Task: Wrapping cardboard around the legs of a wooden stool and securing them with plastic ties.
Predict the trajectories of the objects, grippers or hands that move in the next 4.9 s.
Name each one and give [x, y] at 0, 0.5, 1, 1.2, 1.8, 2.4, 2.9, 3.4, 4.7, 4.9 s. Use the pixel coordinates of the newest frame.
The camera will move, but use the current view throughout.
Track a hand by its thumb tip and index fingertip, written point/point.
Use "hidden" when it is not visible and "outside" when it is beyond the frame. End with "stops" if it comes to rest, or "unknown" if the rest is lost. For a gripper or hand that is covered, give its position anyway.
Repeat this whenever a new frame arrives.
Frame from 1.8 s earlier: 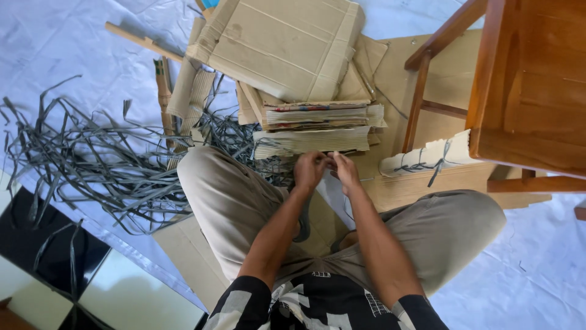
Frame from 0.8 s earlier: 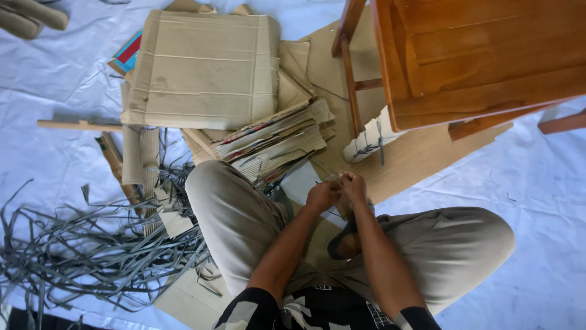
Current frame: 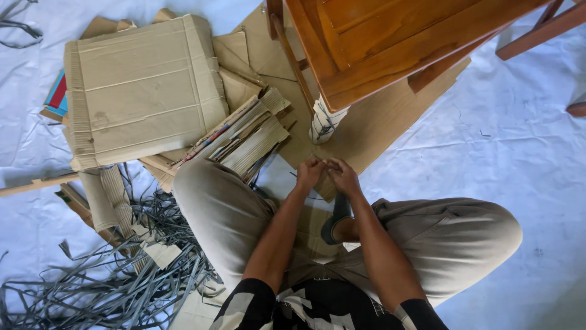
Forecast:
dark plastic tie: [324, 165] [327, 158] [346, 147] [380, 142] [356, 159] [336, 145] [320, 134] [331, 132] [323, 144] [322, 147]
left hand: [325, 163]/[324, 168] [315, 149]/[310, 154] [305, 136]/[305, 137] [308, 129]/[307, 127] [324, 130]/[324, 114] [313, 133]/[313, 112] [313, 133]/[315, 130] [312, 135]/[311, 135] [318, 148]/[317, 148] [319, 149]/[318, 151]
right hand: [327, 170]/[328, 158] [337, 165]/[339, 167] [364, 163]/[361, 164] [383, 156]/[380, 157] [354, 138]/[360, 127] [353, 128]/[358, 123] [347, 132]/[351, 134] [341, 142]/[341, 141] [333, 153]/[328, 150] [329, 158]/[323, 157]

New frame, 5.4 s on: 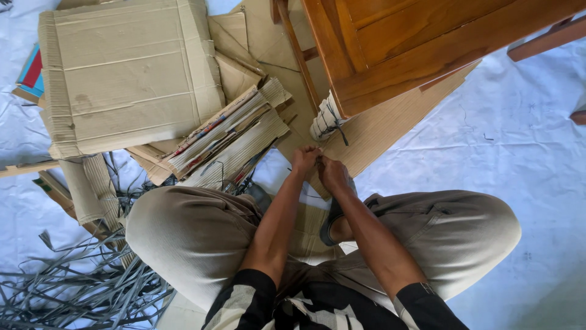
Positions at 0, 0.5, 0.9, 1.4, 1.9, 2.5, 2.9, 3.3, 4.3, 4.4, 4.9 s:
left hand: [320, 150]/[316, 151] [316, 152]/[315, 154] [316, 152]/[313, 152] [312, 163]/[317, 159] [314, 152]/[312, 151] [308, 140]/[307, 140] [317, 147]/[317, 149] [318, 146]/[320, 148] [304, 137]/[303, 140] [304, 132]/[303, 135] [302, 129]/[303, 132]
right hand: [322, 166]/[318, 165] [319, 165]/[316, 167] [327, 153]/[324, 150] [319, 148]/[316, 142] [320, 153]/[316, 150] [320, 151]/[318, 151] [321, 150]/[319, 151] [323, 150]/[323, 148] [332, 146]/[330, 145] [333, 145]/[331, 144] [330, 150]/[329, 149]

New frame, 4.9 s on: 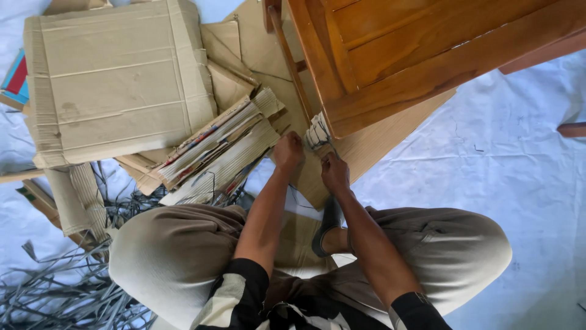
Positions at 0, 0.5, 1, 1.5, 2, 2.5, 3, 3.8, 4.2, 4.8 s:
dark plastic tie: [316, 149] [312, 155] [309, 164] [310, 169] [312, 170] [311, 170] [306, 168] [313, 157] [312, 153] [312, 158]
left hand: [298, 139]/[299, 142] [301, 148]/[307, 147] [311, 161]/[308, 160] [312, 167]/[311, 164] [312, 172]/[314, 167] [312, 173]/[314, 170] [298, 154]/[303, 148] [311, 153]/[313, 158] [312, 151]/[314, 153] [312, 159]/[314, 154]
right hand: [326, 161]/[324, 160] [325, 163]/[317, 157] [316, 173]/[315, 171] [317, 164]/[318, 160] [315, 160]/[319, 159] [320, 164]/[313, 158] [315, 162]/[312, 158] [317, 158]/[320, 158] [319, 153]/[318, 152] [318, 158]/[314, 154]

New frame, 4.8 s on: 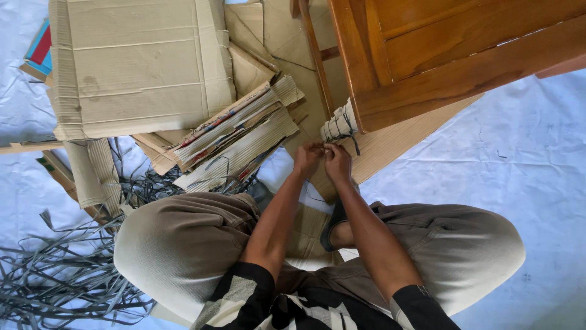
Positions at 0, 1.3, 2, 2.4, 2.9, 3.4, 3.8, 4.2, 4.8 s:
dark plastic tie: [325, 148] [325, 146] [390, 156] stops
wooden stool: [430, 57] [430, 57] [430, 57] [460, 47] [480, 44] [484, 20] [497, 25] [501, 32] [529, 30]
left hand: [322, 151]/[324, 145] [320, 144]/[318, 142] [317, 91]/[320, 92] [354, 47]/[333, 31] [359, 57]/[349, 58] [423, 64]/[399, 66] [433, 68]/[409, 69] [430, 73]/[408, 74] [443, 75]/[429, 68]
right hand: [328, 150]/[324, 145] [326, 153]/[326, 153] [417, 128]/[413, 127] [470, 106]/[469, 97] [472, 113]/[470, 106] [540, 77]/[537, 66] [546, 98]/[574, 86] [487, 124]/[538, 111] [532, 129]/[578, 109]

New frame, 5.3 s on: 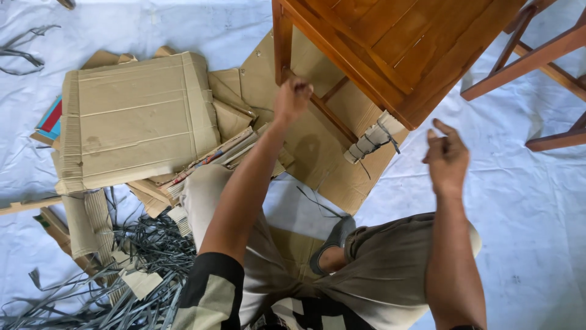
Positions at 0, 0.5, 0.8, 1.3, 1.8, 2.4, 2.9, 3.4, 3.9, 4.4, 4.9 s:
wooden stool: [398, 50] [396, 61] [399, 73] [406, 64] [404, 45] [381, 60] [364, 59] [350, 59] [350, 69] [344, 65] [349, 66]
stack of cardboard strips: [218, 158] [218, 158] [218, 158] [218, 158] [218, 158] [218, 158] [186, 154] [162, 160] [140, 166] [134, 159] [117, 159]
pile of folded cardboard panels: [137, 121] [137, 121] [137, 121] [137, 121] [137, 121] [137, 121] [137, 121] [98, 97] [87, 100] [82, 97] [87, 98]
left hand: [311, 85]/[307, 87] [328, 150]/[328, 145] [320, 168]/[320, 162] [284, 158]/[283, 153] [288, 97]/[286, 93] [292, 190]/[292, 185] [245, 156]/[249, 145] [216, 149]/[213, 146] [239, 153]/[243, 133] [222, 150]/[217, 135] [225, 143]/[214, 141]
right hand: [433, 134]/[436, 121] [393, 135]/[407, 127] [399, 140]/[409, 133] [398, 134]/[413, 126] [417, 106]/[434, 104] [404, 117]/[416, 118] [393, 117]/[396, 111] [391, 123]/[391, 124] [396, 126]/[416, 118] [388, 129]/[397, 116] [388, 128]/[403, 116]

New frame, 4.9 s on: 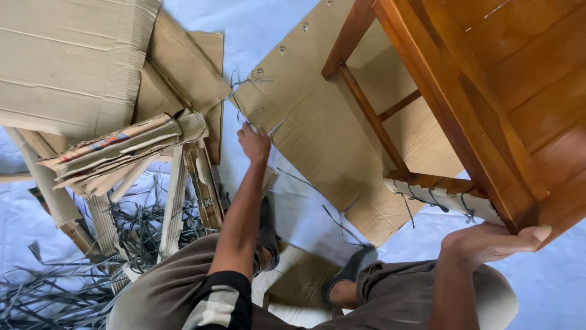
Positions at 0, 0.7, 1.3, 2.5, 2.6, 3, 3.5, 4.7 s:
wooden stool: [494, 110] [507, 105] [523, 103] [531, 79] [537, 82] [538, 87] [541, 94] [514, 104]
large flat cardboard sheet: [343, 124] [346, 123] [353, 116] [387, 127] [393, 129] [402, 137] [400, 142] [392, 142]
left hand: [260, 128]/[246, 123] [275, 126]/[288, 131] [264, 115]/[263, 121] [306, 163]/[310, 177] [312, 165]/[314, 177] [320, 175]/[318, 187] [315, 179]/[315, 190] [260, 193]/[263, 191]
right hand: [535, 232]/[553, 205] [529, 235]/[517, 226] [538, 234]/[527, 236] outside outside outside outside [338, 182]/[338, 176]

